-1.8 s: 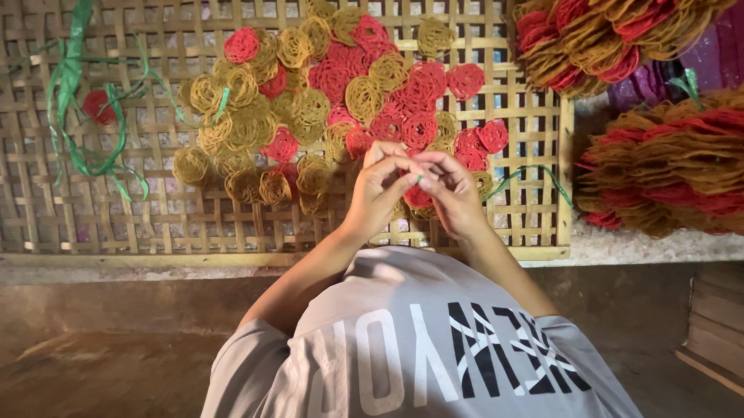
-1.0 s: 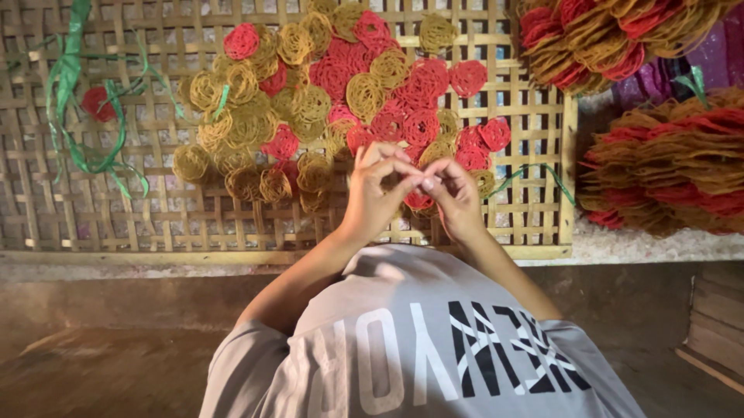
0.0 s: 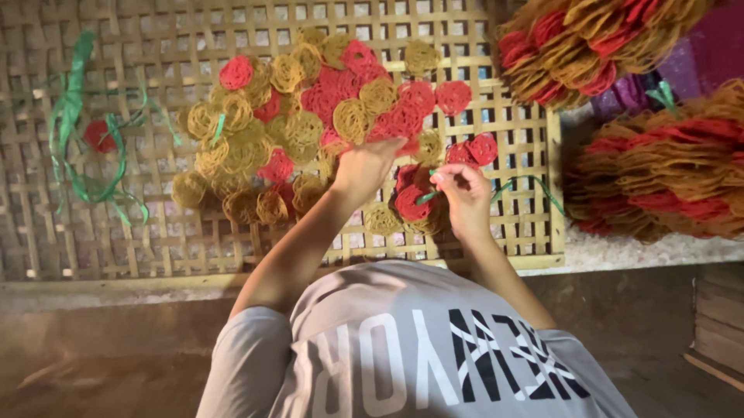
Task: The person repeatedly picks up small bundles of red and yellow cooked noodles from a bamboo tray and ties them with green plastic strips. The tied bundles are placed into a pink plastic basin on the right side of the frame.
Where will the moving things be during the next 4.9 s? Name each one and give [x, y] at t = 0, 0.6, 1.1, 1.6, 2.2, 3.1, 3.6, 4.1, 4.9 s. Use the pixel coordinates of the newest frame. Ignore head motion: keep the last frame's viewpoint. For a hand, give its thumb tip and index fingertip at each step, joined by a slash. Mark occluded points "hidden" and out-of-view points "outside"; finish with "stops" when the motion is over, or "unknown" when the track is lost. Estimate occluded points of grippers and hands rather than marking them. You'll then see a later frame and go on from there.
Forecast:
green plastic strip with threaded noodle discs: [423, 199] [409, 203] [412, 202] [413, 203] [419, 198] [404, 201] [404, 202] [407, 202] [396, 207]
red noodle disc: [401, 145] [408, 167] [413, 184] [409, 207] [409, 208] hidden hidden hidden hidden
red noodle disc: hidden [381, 140] [381, 140] [381, 140] [396, 112] [410, 179] [407, 203] [404, 210] hidden
yellow noodle disc: [352, 121] [352, 121] [352, 121] [352, 121] [352, 121] [352, 121] [352, 121] [359, 125] [385, 168]
left hand: [389, 157]/[397, 138] [393, 185]/[411, 155] [403, 185]/[409, 179] [412, 187]/[396, 177] [388, 124]/[393, 108] [399, 177]/[406, 169] [399, 192]/[386, 186] [359, 132]/[340, 108] [384, 174]/[381, 164]
right hand: [435, 176]/[437, 173] [413, 175]/[417, 175] [426, 187]/[425, 177] [419, 192]/[422, 188] [433, 175]/[435, 173] [414, 176]/[417, 156] [398, 201]/[404, 185] [412, 185]/[409, 185] [397, 180]/[397, 179]

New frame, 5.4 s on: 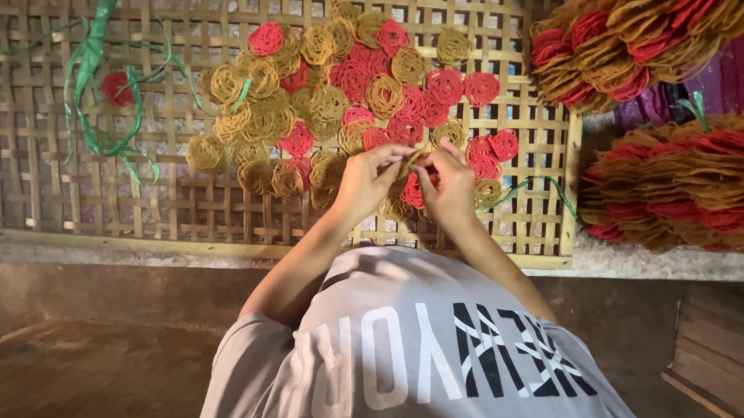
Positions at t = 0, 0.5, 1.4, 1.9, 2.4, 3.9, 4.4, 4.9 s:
yellow noodle disc: [416, 157] [427, 185] [417, 187] hidden hidden hidden hidden hidden
yellow noodle disc: hidden hidden [378, 180] [392, 165] [409, 168] [419, 192] [417, 190] hidden
yellow noodle disc: [385, 95] [385, 95] [385, 95] [385, 95] [385, 95] [387, 98] [394, 118] [411, 154]
left hand: [403, 163]/[415, 150] [412, 170]/[412, 164] [367, 193]/[382, 167] [372, 163]/[372, 156] [397, 171]/[397, 165] [378, 140]/[399, 111] [393, 124]/[396, 105] [397, 159]/[409, 143]
right hand: [417, 165]/[420, 164] [424, 185]/[434, 153] [428, 166]/[426, 163] [420, 176]/[418, 170] [410, 175]/[414, 174] [433, 177]/[434, 177] [427, 169]/[427, 164] [415, 159]/[419, 160]

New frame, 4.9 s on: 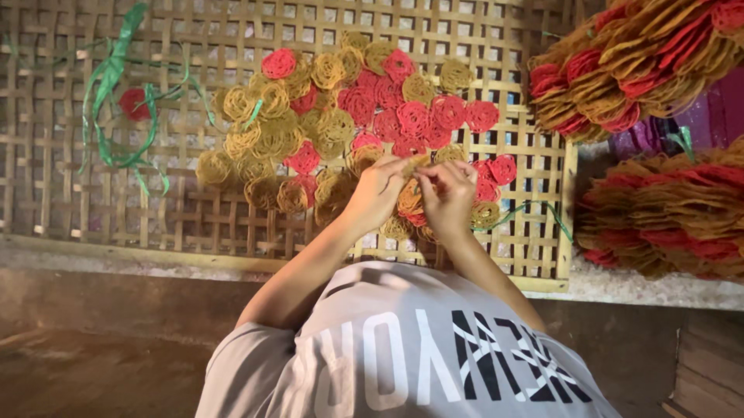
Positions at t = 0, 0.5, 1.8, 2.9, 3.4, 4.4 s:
green plastic strip with threaded noodle discs: [413, 203] [416, 212] [399, 217] [403, 216] [406, 218] [411, 215]
yellow noodle disc: [414, 167] [416, 189] hidden hidden hidden hidden
yellow noodle disc: hidden hidden [389, 185] [406, 195] [404, 192] [411, 200]
left hand: [400, 173]/[412, 159] [410, 185]/[412, 180] [381, 185]/[377, 176] [399, 194]/[402, 183] [396, 196]/[404, 179] [404, 200]/[407, 193]
right hand: [417, 174]/[422, 174] [435, 186]/[438, 176] [401, 193]/[401, 188] [413, 193]/[414, 177] [411, 196]/[413, 195] [421, 199]/[420, 189]

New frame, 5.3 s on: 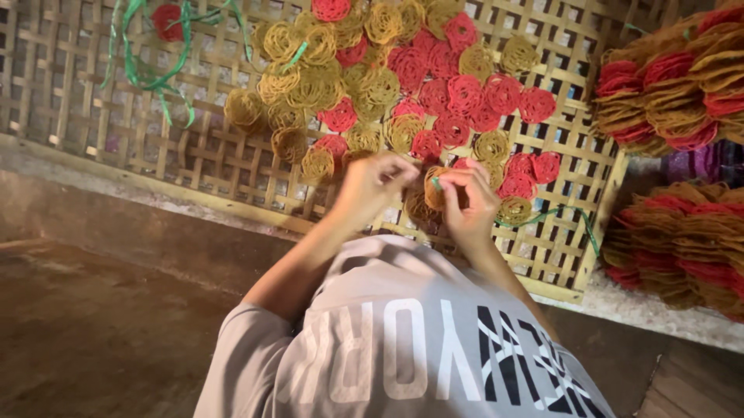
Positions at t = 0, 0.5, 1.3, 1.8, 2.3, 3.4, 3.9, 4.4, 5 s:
green plastic strip with threaded noodle discs: [434, 190] [436, 188] [429, 199] [431, 195] [450, 183] [437, 192] [436, 191] [447, 190] [439, 194]
yellow noodle disc: [364, 139] [389, 165] [430, 170] [427, 171] [446, 179] hidden hidden hidden hidden
yellow noodle disc: [405, 134] [405, 134] [405, 134] [405, 134] [405, 134] [441, 161] [444, 157] [451, 180] [442, 190]
left hand: [408, 173]/[409, 169] [385, 155]/[390, 146] [421, 164]/[433, 147] [416, 158]/[430, 145] [396, 136]/[385, 115] [420, 161]/[432, 152] [428, 165]/[437, 152] [433, 168]/[433, 164] [438, 178]/[424, 171]
right hand: [446, 179]/[446, 178] [443, 179]/[444, 179] [435, 180]/[438, 177] [438, 174]/[440, 175] [462, 172]/[465, 172] [445, 163]/[450, 166] [447, 166]/[451, 162] [476, 184]/[462, 159] [448, 186]/[448, 186]

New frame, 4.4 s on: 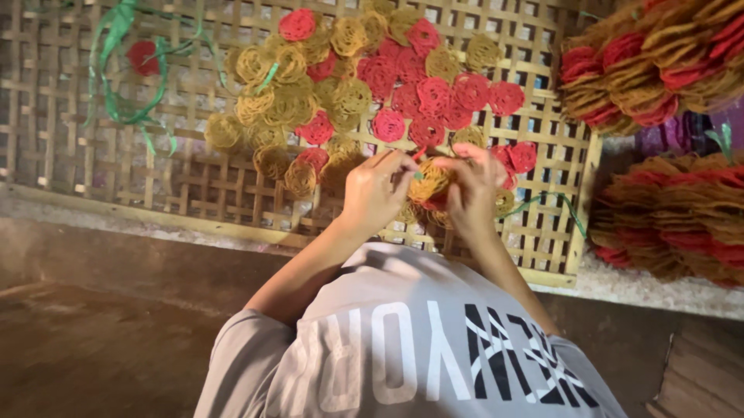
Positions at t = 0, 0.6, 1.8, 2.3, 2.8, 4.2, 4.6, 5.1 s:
green plastic strip with threaded noodle discs: [428, 192] [422, 196] [427, 186] [424, 190] [421, 192] [428, 192] [433, 195] [442, 179]
yellow noodle disc: [352, 96] [352, 96] [413, 154] [418, 159] [414, 162] [423, 193] [431, 196] hidden
red noodle disc: hidden hidden [414, 99] [414, 99] [414, 99] [414, 99] [414, 99] [428, 115]
left hand: [411, 172]/[411, 167] [420, 181]/[405, 175] [388, 150]/[399, 148] [401, 158]/[410, 158] [398, 164]/[411, 157] [427, 174]/[426, 169] [435, 176]/[436, 171] [440, 104]/[432, 76]
right hand: [456, 183]/[439, 160] [430, 187]/[429, 187] [433, 164]/[433, 161] [428, 162]/[431, 163] [429, 165]/[428, 165] [428, 177]/[432, 169] [439, 181]/[439, 177] [459, 159]/[456, 156]

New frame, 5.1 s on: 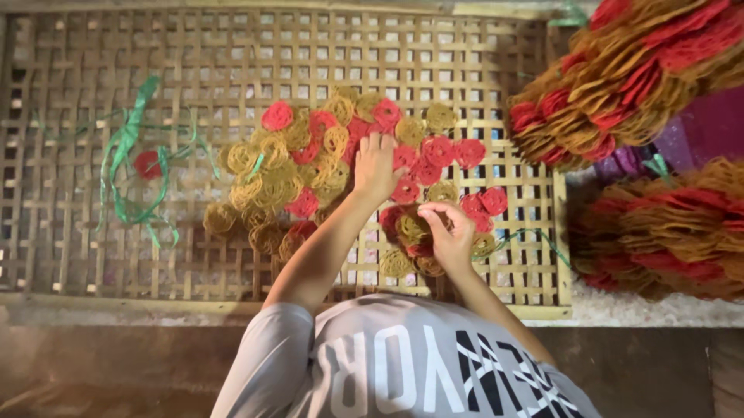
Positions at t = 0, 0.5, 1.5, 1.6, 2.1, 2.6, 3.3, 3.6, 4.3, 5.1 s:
green plastic strip with threaded noodle discs: [415, 230] [402, 227] [406, 216] [406, 216] [404, 219] [413, 208] [426, 211] [430, 203] [419, 215] [416, 217]
red noodle disc: [389, 178] [403, 188] [409, 184] [409, 185] [405, 208] [415, 203] hidden hidden hidden hidden
red noodle disc: [438, 151] [438, 151] [438, 151] [438, 151] [438, 151] [438, 151] [438, 151] [470, 117] [407, 161] [395, 172]
left hand: [405, 166]/[394, 145] [391, 197]/[397, 188] [398, 200]/[403, 184] [398, 200]/[405, 185] [399, 201]/[402, 193] [410, 195]/[405, 190] [422, 160]/[431, 148] [451, 141]/[458, 121] [393, 197]/[398, 181] [401, 192]/[401, 184]
right hand: [427, 210]/[424, 208] [402, 200]/[404, 199] [414, 197]/[422, 186] [415, 197]/[423, 185] [414, 204]/[407, 188] [420, 198]/[416, 182] [434, 208]/[432, 209] [451, 204]/[450, 206] [416, 193]/[416, 183] [421, 195]/[419, 189]

